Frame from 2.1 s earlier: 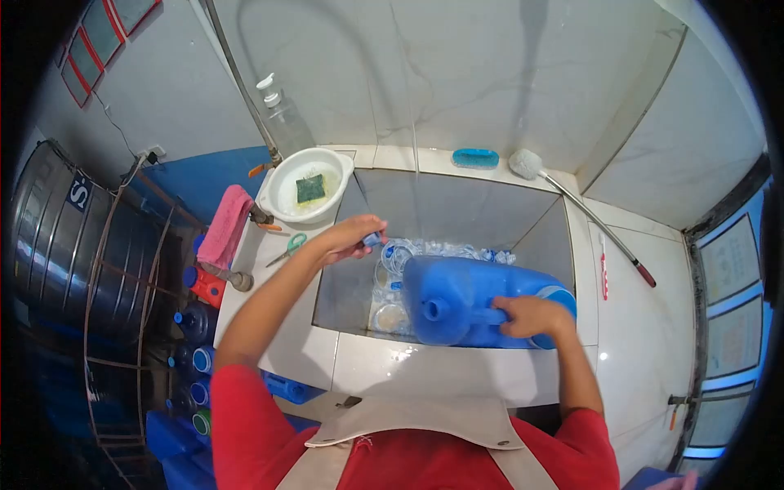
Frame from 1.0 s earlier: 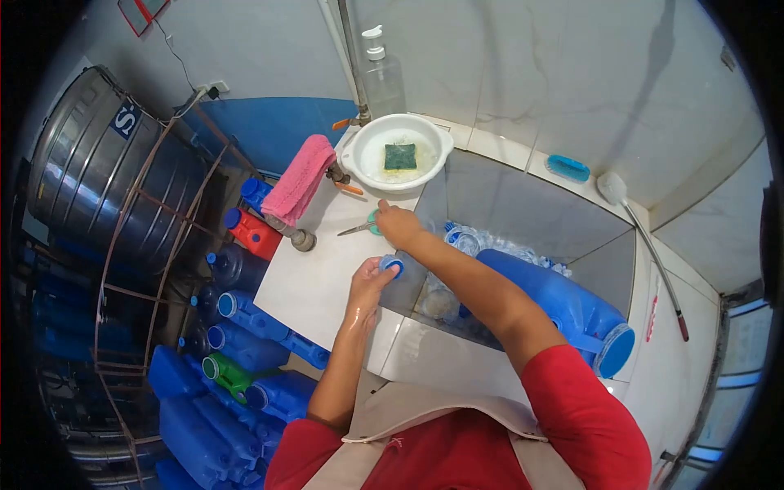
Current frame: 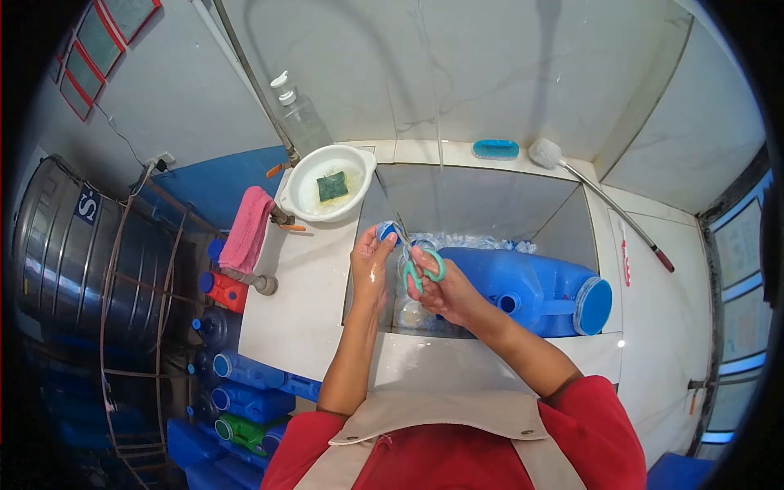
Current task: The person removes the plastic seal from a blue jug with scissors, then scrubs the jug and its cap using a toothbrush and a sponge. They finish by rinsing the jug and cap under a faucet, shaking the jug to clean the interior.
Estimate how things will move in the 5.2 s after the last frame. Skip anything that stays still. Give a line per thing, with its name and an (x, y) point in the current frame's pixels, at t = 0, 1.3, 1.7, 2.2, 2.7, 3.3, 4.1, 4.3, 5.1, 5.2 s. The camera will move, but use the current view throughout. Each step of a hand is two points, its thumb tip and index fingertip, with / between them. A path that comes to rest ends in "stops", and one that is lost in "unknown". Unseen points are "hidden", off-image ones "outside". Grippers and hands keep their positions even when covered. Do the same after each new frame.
blue plastic jug: (514, 292) (514, 292) (514, 292) (514, 292) (514, 292) (513, 295) (432, 297) (437, 302) (449, 300) (451, 302)
small blue cap: (387, 233) (415, 232) (412, 228) (398, 227) (410, 225) (333, 256) (327, 270) stops
large blue lid: (594, 305) (594, 305) (594, 305) (594, 305) (594, 305) (590, 308) (472, 311) stops
green-handled scissors: (413, 256) (455, 188) (454, 186) (468, 178) (425, 256) (599, 260) (449, 262) (440, 231) (486, 253) (521, 258)
small clear plastic seal: (386, 227) (434, 220) (434, 217) (444, 220) hidden hidden hidden hidden hidden hidden
long printed plastic seal strip: (579, 303) (579, 303) (579, 303) (579, 303) (579, 303) (573, 303) (501, 319) (504, 311) (502, 327) (488, 277)
left hand: (399, 236)/(394, 226) (430, 242)/(405, 206) (419, 235)/(399, 204) (397, 222)/(397, 223) (393, 210)/(413, 209) (340, 254)/(324, 243) (450, 309)/(440, 286) (483, 320)/(473, 277) (478, 297)/(458, 265) (469, 295)/(445, 269)
right hand: (422, 247)/(418, 285) (450, 204)/(454, 201) (451, 199)/(457, 198) (470, 194)/(486, 193) (423, 265)/(439, 279) (595, 261)/(600, 267) (451, 260)/(450, 253) (430, 250)/(427, 254) (474, 262)/(471, 256) (504, 261)/(497, 253)

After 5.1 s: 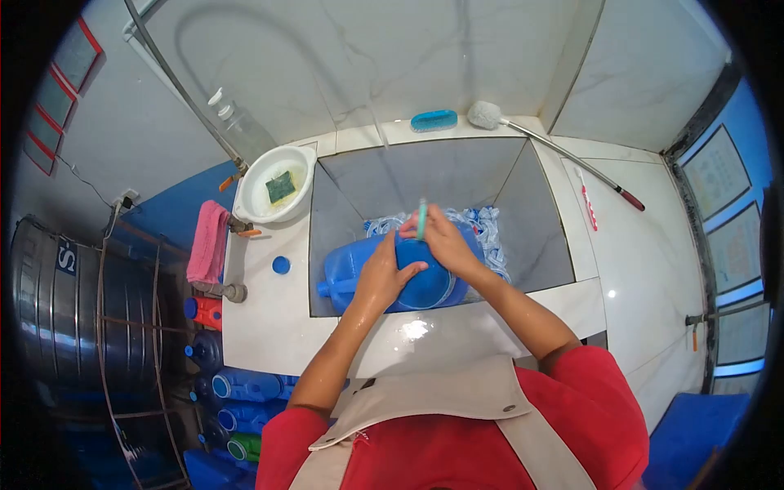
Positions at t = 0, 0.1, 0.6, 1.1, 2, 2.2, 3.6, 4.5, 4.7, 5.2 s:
large blue lid: (423, 273) (421, 272) (396, 259) (350, 216) (351, 207) (342, 202) (352, 220) (346, 216) (339, 219) (330, 223)
green-handled scissors: (421, 217) (455, 214) (426, 190) (391, 238) (408, 222) (408, 219) (385, 184) (379, 192) stops
long printed plastic seal strip: (450, 287) (425, 238) (382, 220) (336, 193) (340, 168) (332, 158) (340, 177) (335, 171) (328, 174) (330, 180)
left hand: (426, 263)/(401, 236) (418, 263)/(392, 242) (383, 253)/(376, 252) (355, 214)/(346, 204) (344, 213)/(336, 202) (335, 213)/(329, 200) (347, 238)/(334, 217) (332, 229)/(324, 209) (324, 223)/(320, 206) (314, 223)/(314, 210)
right hand: (414, 229)/(413, 225) (442, 221)/(436, 216) (418, 196)/(413, 201) (404, 225)/(402, 270) (425, 210)/(414, 259) (430, 207)/(415, 254) (392, 196)/(400, 180) (396, 200)/(396, 184) (391, 201)/(391, 186) (377, 199)/(384, 189)

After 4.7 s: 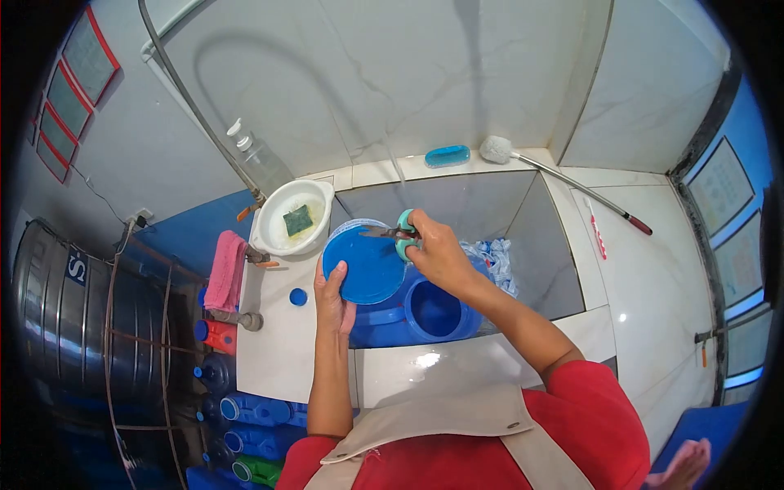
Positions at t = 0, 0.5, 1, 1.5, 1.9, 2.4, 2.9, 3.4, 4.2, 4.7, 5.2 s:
large blue lid: (364, 262) (357, 264) (351, 265) (359, 268) (404, 301) (390, 257) (398, 227) (360, 247) (412, 239) (344, 256) (342, 252)
green-handled scissors: (397, 233) (394, 229) (392, 233) (383, 238) (370, 164) (402, 206) (444, 186) (434, 183) (401, 166) stops
long printed plastic seal strip: (356, 223) (361, 226) (356, 227) (355, 229) (392, 228) (374, 197) (356, 249) hidden hidden hidden hidden
red and white toothbrush: (597, 232) (597, 232) (597, 232) (597, 232) (597, 232) (597, 232) (597, 232) (597, 232) (595, 224) (322, 199) (341, 233)
left hand: (346, 262)/(341, 244) (335, 261)/(335, 247) (329, 259)/(323, 242) (338, 262)/(330, 241) (397, 271)/(400, 271) (366, 223)/(378, 230) (350, 224)/(352, 230) (355, 227)/(355, 233) (415, 233)/(409, 234) (349, 258)/(339, 239) (349, 258)/(344, 244)
right hand: (410, 242)/(410, 227) (397, 239)/(404, 230) (401, 245)/(400, 230) (402, 237)/(403, 226) (391, 174)/(391, 161) (385, 221)/(405, 214) (424, 193)/(432, 194) (438, 189)/(449, 183) (592, 226)/(596, 227) (337, 208)/(337, 204) (369, 247)/(352, 238)

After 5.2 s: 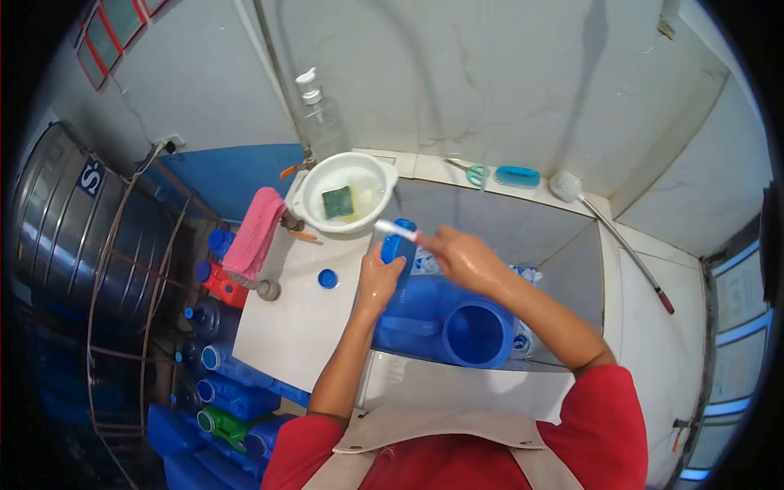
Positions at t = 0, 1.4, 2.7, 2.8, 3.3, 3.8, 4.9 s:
large blue lid: (398, 251) (399, 250) (428, 225) (413, 227) (421, 237) (416, 240) (434, 285)
red and white toothbrush: (414, 236) (471, 239) (454, 268) (463, 269) (448, 278) (476, 258) (471, 236)
left hand: (404, 259)/(402, 243) (361, 246)/(372, 224) (382, 215)/(400, 202) (357, 219)/(402, 197) (357, 242)/(416, 211) (390, 258)/(396, 229) (432, 319)/(439, 312)
right hand: (435, 258)/(418, 242) (488, 278)/(476, 251) (477, 293)/(462, 270) (486, 291)/(469, 266) (475, 303)/(460, 272) (482, 292)/(478, 267) (488, 253)/(476, 241)

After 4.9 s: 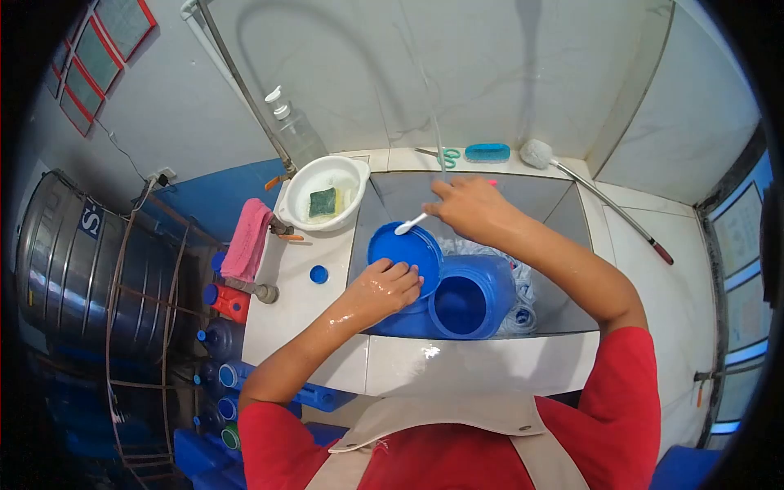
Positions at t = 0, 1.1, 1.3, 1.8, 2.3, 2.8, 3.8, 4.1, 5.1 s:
blue plastic jug: (441, 298) (441, 298) (441, 298) (441, 298) (434, 278) (457, 259) (447, 262) (452, 265) (447, 245)
large blue lid: (404, 258) (362, 255) (312, 272) (295, 315) stops
red and white toothbrush: (435, 209) (420, 254) (380, 235) (321, 241) stops
green and yellow sponge: (323, 202) (323, 202) (323, 202) (312, 200) (409, 171) (454, 172) (455, 199) (452, 197) (433, 220)
left hand: (408, 291)/(414, 283) (365, 286)/(370, 274) (324, 296)/(324, 275) (277, 314)/(258, 312) (410, 289)/(407, 275) (458, 241)/(439, 242) (302, 175)/(288, 175) (447, 254)/(434, 240) (424, 221)/(410, 235)
right hand: (450, 221)/(438, 212) (440, 245)/(432, 243) (397, 240)/(386, 235) (318, 195)/(321, 187) (426, 182)/(416, 167) (457, 181)/(449, 171) (464, 211)/(463, 203) (459, 202)/(459, 195) (435, 228)/(434, 220)

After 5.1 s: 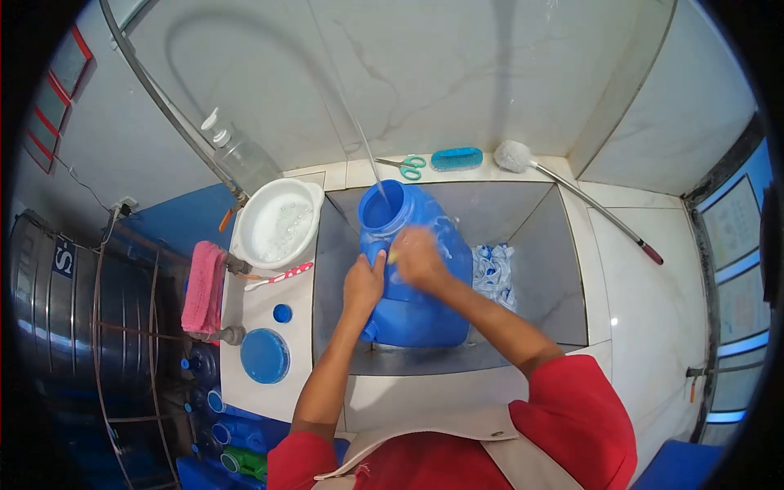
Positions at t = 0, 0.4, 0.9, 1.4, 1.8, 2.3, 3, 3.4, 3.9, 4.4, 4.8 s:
blue plastic jug: (416, 269) (396, 287) (398, 291) (396, 293) (398, 291) (415, 275) (450, 271) (446, 291) (446, 290) (411, 288) (397, 298)
green and yellow sponge: (396, 255) (394, 336) (388, 305) (382, 280) (447, 299) (423, 225) (502, 248) (483, 220) (489, 215) (467, 256) (440, 246)
left hand: (386, 254)/(373, 268) (344, 277)/(344, 295) (344, 280)/(343, 299) (344, 281)/(343, 300) (345, 277)/(345, 293) (379, 259)/(374, 274) (452, 245)/(434, 226) (461, 269)/(447, 247) (449, 278)/(436, 264) (380, 258)/(372, 256) (350, 268)/(352, 279)
right hand: (400, 256)/(399, 248) (404, 344)/(394, 335) (398, 311)/(389, 307) (390, 299)/(380, 286) (435, 311)/(447, 295) (417, 239)/(423, 217) (497, 246)/(489, 248) (480, 223)/(486, 221) (491, 215)/(485, 216) (460, 261)/(465, 254) (436, 259)/(437, 250)

